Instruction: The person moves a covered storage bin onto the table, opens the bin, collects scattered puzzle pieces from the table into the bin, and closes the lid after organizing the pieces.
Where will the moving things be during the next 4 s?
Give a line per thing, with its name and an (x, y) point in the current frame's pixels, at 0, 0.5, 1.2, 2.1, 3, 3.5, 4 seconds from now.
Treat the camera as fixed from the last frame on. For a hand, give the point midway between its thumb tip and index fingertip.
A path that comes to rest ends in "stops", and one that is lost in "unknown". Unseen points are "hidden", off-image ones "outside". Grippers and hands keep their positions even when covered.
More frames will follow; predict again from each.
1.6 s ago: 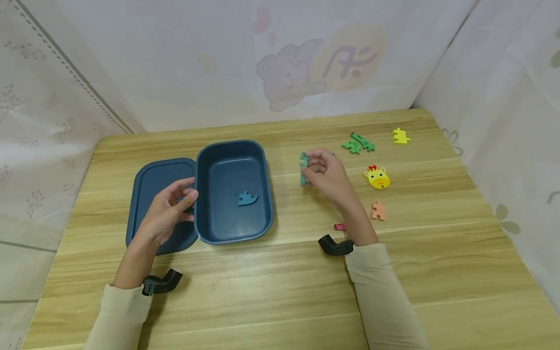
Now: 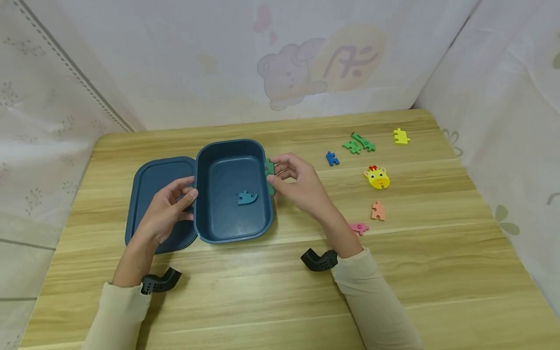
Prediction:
long green puzzle piece: (270, 175) (261, 177) (251, 187) (227, 213) stops
right hand: (278, 170) (269, 175) (256, 189) (256, 190) (289, 172) (308, 165) (334, 161)

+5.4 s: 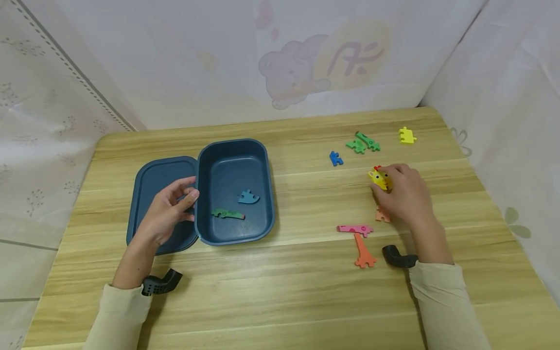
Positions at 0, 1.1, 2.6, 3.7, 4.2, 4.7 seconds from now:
yellow giraffe head puzzle piece: (380, 178) (383, 178) (373, 169) (346, 160) (339, 159) (327, 159)
right hand: (387, 179) (389, 177) (379, 165) (355, 159) (347, 157) (336, 156)

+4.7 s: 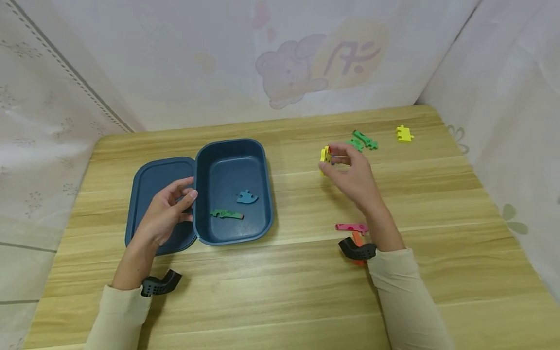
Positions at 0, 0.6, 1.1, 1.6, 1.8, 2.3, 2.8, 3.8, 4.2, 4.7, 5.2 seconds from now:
yellow giraffe head puzzle piece: (325, 157) (313, 159) (303, 157) (295, 160) (291, 161) (285, 162) (278, 165) (258, 178) (253, 181) (251, 187) (227, 201)
right hand: (334, 155) (321, 156) (311, 154) (302, 157) (299, 158) (293, 159) (286, 160) (266, 172) (259, 179) (255, 186) (257, 185)

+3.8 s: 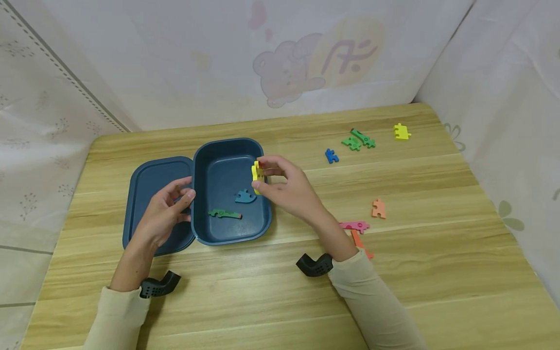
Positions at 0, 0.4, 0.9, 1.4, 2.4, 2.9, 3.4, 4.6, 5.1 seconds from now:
yellow giraffe head puzzle piece: (256, 177) (252, 180) (250, 186) (225, 201) stops
right hand: (265, 172) (258, 179) (254, 185) (255, 184) (261, 181) (279, 183) (299, 188) (347, 214) (356, 226)

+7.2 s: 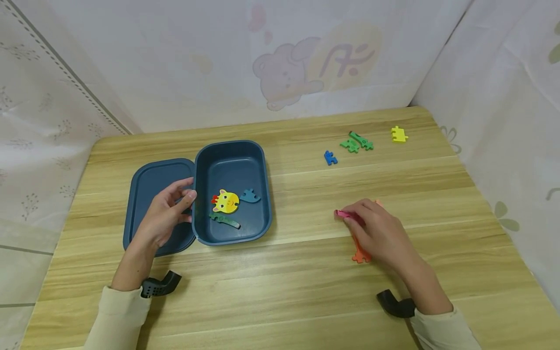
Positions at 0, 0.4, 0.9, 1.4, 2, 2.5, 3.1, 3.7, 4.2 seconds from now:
long pink puzzle piece: (347, 215) (344, 210) (337, 204) (326, 193) (316, 186) (305, 181) (303, 180) (297, 179) (290, 177)
right hand: (354, 219) (350, 214) (344, 206) (335, 198) (325, 190) (314, 181) (311, 176) (306, 174) (299, 172)

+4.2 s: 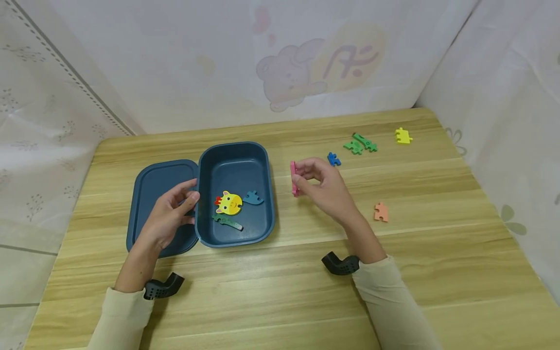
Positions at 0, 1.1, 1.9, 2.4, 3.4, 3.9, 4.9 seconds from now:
long pink puzzle piece: (294, 179) (278, 179) (264, 184) (256, 187) (242, 207) stops
right hand: (302, 173) (285, 174) (273, 182) (265, 189) (273, 184) (283, 186) (321, 203)

